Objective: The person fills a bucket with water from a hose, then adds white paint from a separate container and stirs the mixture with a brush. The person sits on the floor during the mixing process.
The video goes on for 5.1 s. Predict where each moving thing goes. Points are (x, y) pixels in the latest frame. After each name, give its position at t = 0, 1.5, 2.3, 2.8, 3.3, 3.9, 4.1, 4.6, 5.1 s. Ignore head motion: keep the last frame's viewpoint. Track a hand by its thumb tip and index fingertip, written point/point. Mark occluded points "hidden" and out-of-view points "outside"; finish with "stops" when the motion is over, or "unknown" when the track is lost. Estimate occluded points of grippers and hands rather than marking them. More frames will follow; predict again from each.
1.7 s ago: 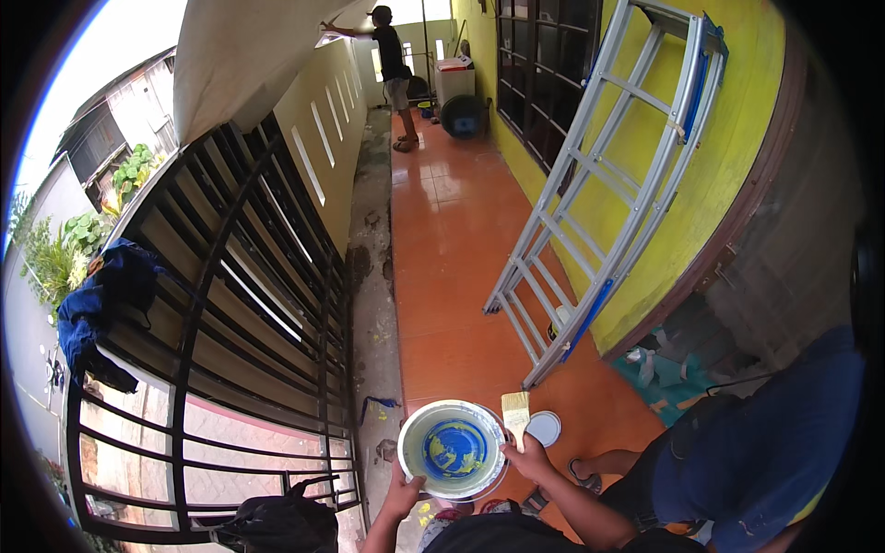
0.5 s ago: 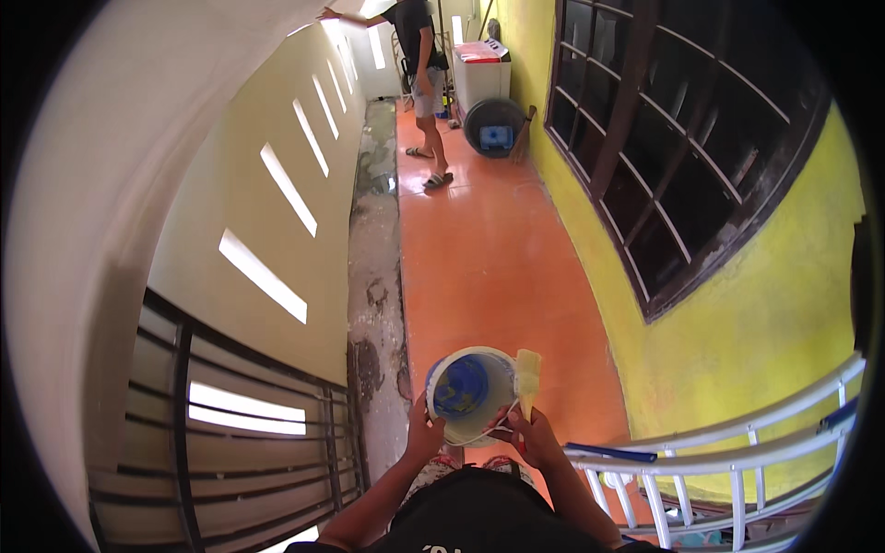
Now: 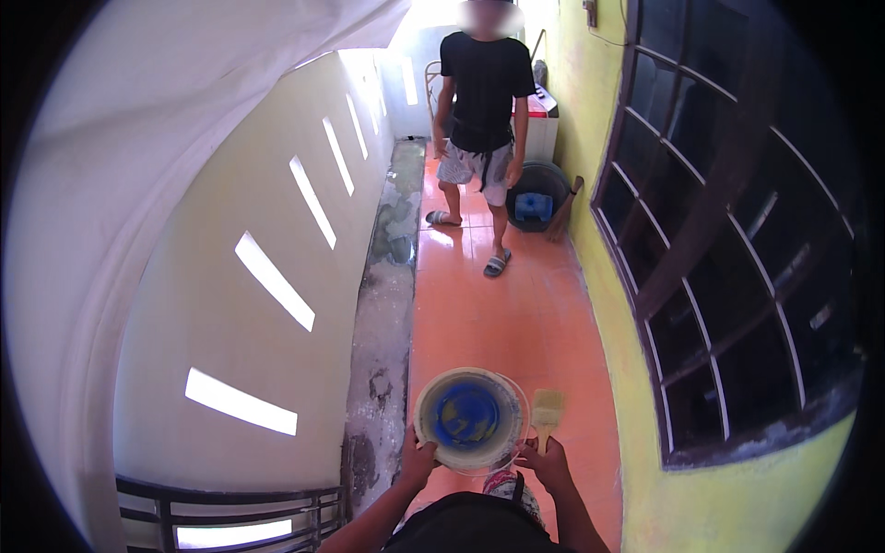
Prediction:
blue paint bucket with white rim: (470, 419) (396, 131) (449, 110) (433, 99) (426, 94) (411, 97) (403, 104) (409, 140) (413, 155)
wooden paintbrush: (546, 416) (428, 132) (481, 110) (465, 87) (459, 80) (461, 67) (462, 64) (416, 125) (413, 147)
left hand: (435, 444)/(421, 419) (379, 135)/(377, 139) (433, 109)/(434, 113) (423, 99)/(422, 102) (415, 93)/(413, 95) (406, 96)/(403, 99) (399, 103)/(396, 107) (402, 140)/(399, 142) (404, 155)/(400, 157)
right hand: (522, 445)/(523, 442) (414, 131)/(419, 134) (471, 107)/(470, 111) (462, 82)/(461, 85) (455, 74)/(456, 76) (457, 63)/(458, 65) (455, 64)/(457, 65) (417, 122)/(419, 125) (416, 145)/(420, 149)

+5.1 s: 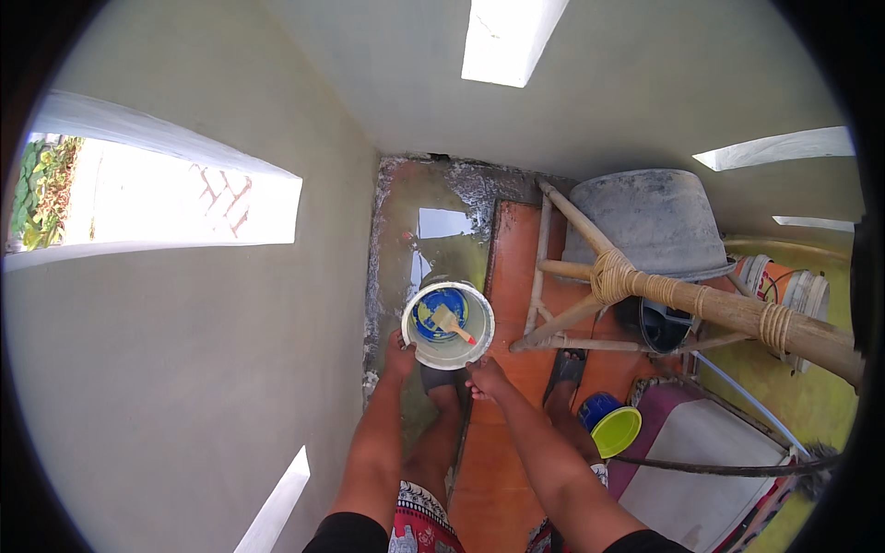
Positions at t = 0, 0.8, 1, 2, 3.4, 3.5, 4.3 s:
blue paint bucket with white rim: (447, 325) (402, 311) stops
rattan rack: (650, 293) (650, 293) (650, 293) (584, 329) (624, 291) (613, 302) (474, 527)

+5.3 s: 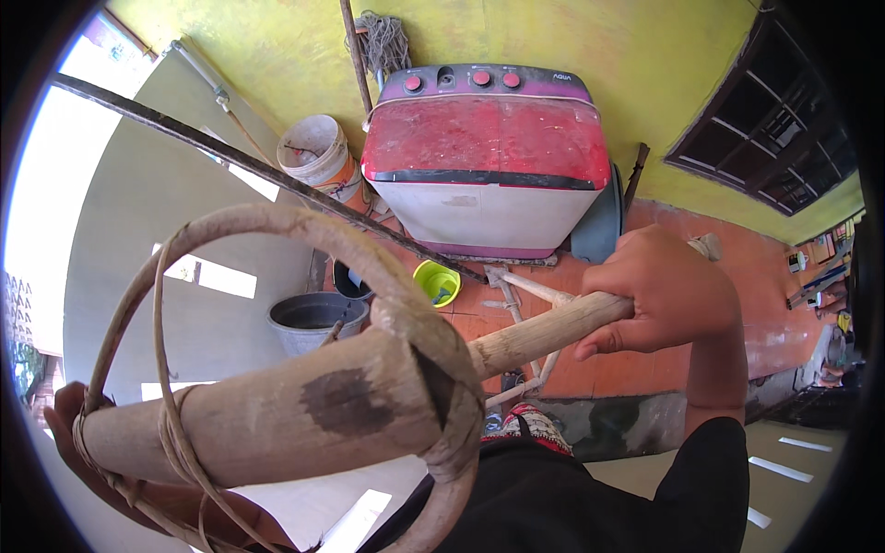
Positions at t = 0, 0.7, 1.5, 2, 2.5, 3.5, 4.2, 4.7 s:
rattan rack: (456, 366) (472, 316) (455, 284) (471, 327) (467, 356) (473, 326) (530, 277) (530, 277)
large gray plastic basin: (318, 322) (318, 322) (318, 322) (318, 322) (318, 322) (318, 322) (318, 322) (342, 371)
left hand: (45, 403)/(68, 382) (270, 274)/(298, 285) (308, 232)/(318, 230) (318, 287)/(323, 283) (318, 319)/(321, 310) (334, 279)/(335, 273) (365, 419)/(360, 422) (407, 428)/(394, 440)
right hand: (583, 364)/(611, 313) (601, 329)/(624, 311) (546, 290)/(563, 270) (550, 336)/(569, 320) (554, 356)/(573, 344) (544, 324)/(559, 310) (492, 391)/(504, 370) (390, 366)/(402, 364)

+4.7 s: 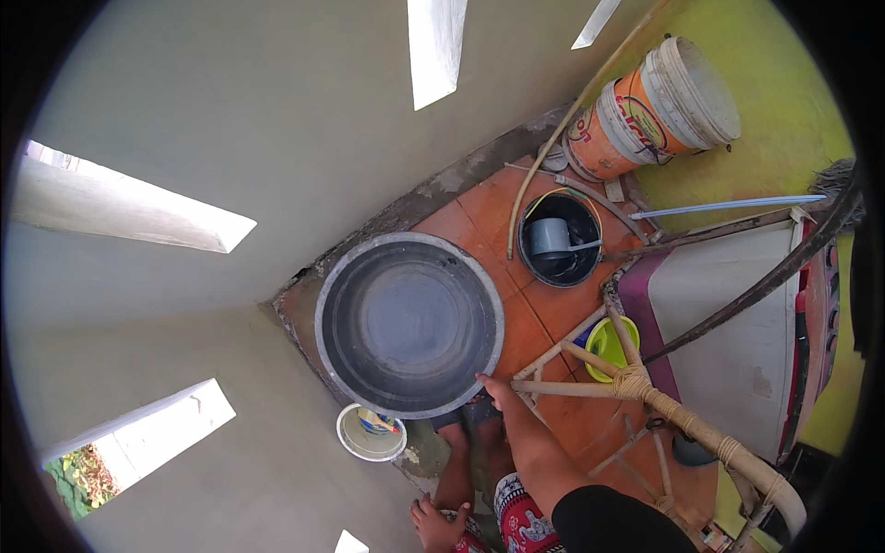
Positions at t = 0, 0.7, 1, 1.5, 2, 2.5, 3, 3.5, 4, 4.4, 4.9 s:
large gray plastic basin: (409, 325) (407, 299) (436, 232) (473, 160) (503, 153) (503, 153) (503, 153) (459, 222) (432, 268) (425, 246) (426, 235)
left hand: (470, 507)/(427, 495) (339, 455)/(329, 446) (347, 482)/(340, 473) (390, 506)/(392, 506) (345, 380)/(349, 373) outside unknown
right hand: (474, 375)/(482, 379) (473, 300)/(473, 304) (489, 222)/(487, 227) (527, 181)/(532, 191) (575, 298)/(572, 305) unknown

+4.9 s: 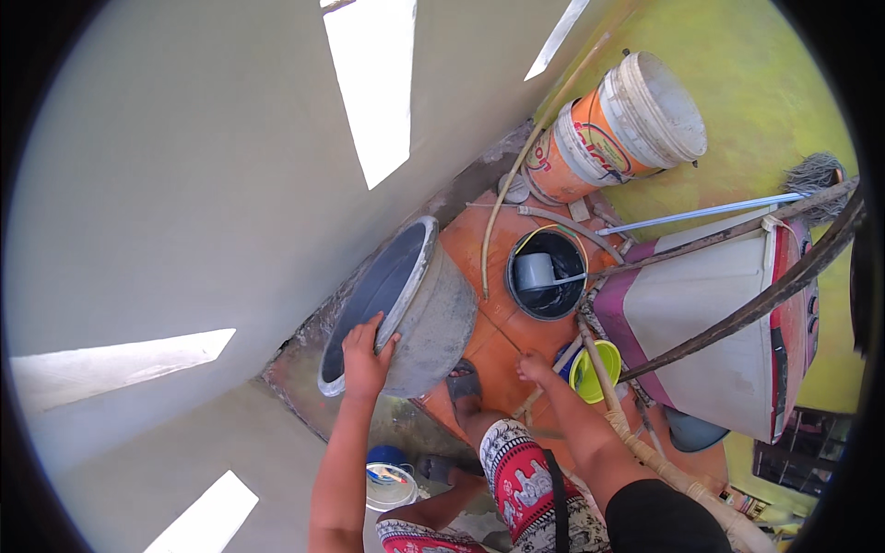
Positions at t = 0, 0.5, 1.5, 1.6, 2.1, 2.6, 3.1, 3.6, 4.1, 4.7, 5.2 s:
blue paint bucket with white rim: (389, 481) (389, 481) (389, 481) (389, 481) (389, 481) (389, 481) (364, 442) (364, 361) (373, 374) (392, 367) (377, 371)
large gray plastic basin: (401, 310) (394, 332) (517, 294) (538, 293) (583, 292) (576, 295) stops
yellowish rubber hose: (523, 155) (521, 162) (592, 38) (579, 61) (487, 169) (502, 156) (474, 156) (411, 138) (434, 172) (425, 140) (403, 126)
left hand: (396, 341)/(381, 319) (377, 361)/(370, 352) (479, 374)/(472, 361) (526, 372)/(535, 362) (569, 368)/(585, 357) (349, 437)/(339, 421) (349, 445)/(350, 445) (351, 378)/(355, 378) (367, 394)/(368, 392) (382, 386)/(391, 388) (379, 391)/(364, 385)
right hand: (513, 359)/(513, 360) (479, 296)/(485, 282) (463, 306)/(465, 304) (453, 320)/(454, 318) (420, 316)/(418, 312) (418, 290)/(418, 287) (410, 284)/(405, 279) (365, 332)/(361, 319) (363, 338)/(362, 332) (359, 357)/(356, 348) (371, 356)/(370, 349)

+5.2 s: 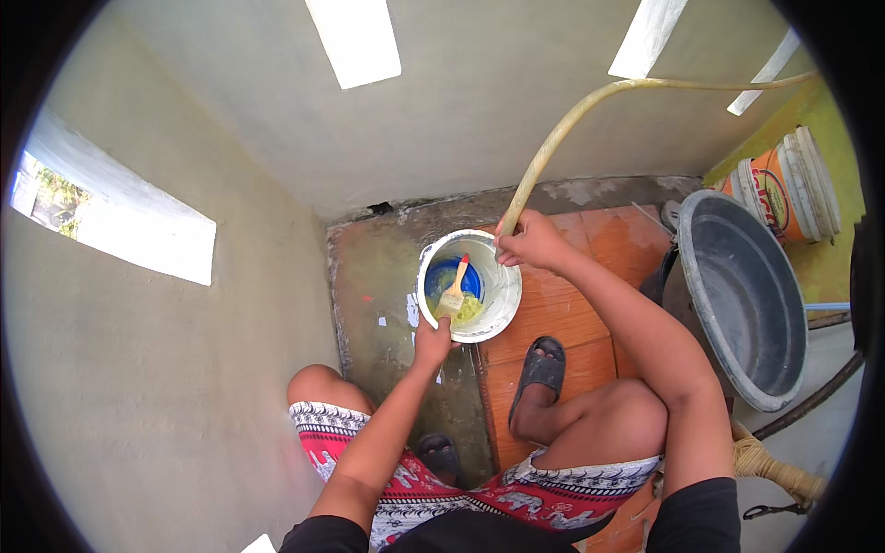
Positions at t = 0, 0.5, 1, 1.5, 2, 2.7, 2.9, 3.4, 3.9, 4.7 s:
blue paint bucket with white rim: (469, 285) (470, 288) (461, 292) (475, 294) (469, 271) (454, 280) (446, 283) stops
wooden paintbrush: (455, 288) (455, 288) (455, 288) (455, 288) (455, 288) (455, 288) (455, 288) (471, 269) (465, 264) (464, 272)
yellowish rubber hose: (618, 87) (622, 119) (624, 104) (614, 109) (625, 87) (619, 110) (625, 107) (631, 126) (619, 123) (616, 127)
left hand: (448, 319)/(434, 303) (445, 321)/(435, 304) (438, 323)/(444, 326) (447, 319)/(449, 314) (447, 310)/(437, 292) (437, 315)/(409, 290) (446, 304)/(436, 287) (467, 318)/(463, 300) (468, 312)/(452, 284) (454, 286)/(453, 278)
right hand: (494, 238)/(496, 232) (488, 218)/(491, 212) (470, 215)/(471, 210) (448, 235)/(451, 230) (498, 232)/(501, 226) (480, 238)/(482, 233) (487, 241)/(489, 237) (493, 240)/(493, 235) (483, 229)/(485, 225) (479, 232)/(482, 229)

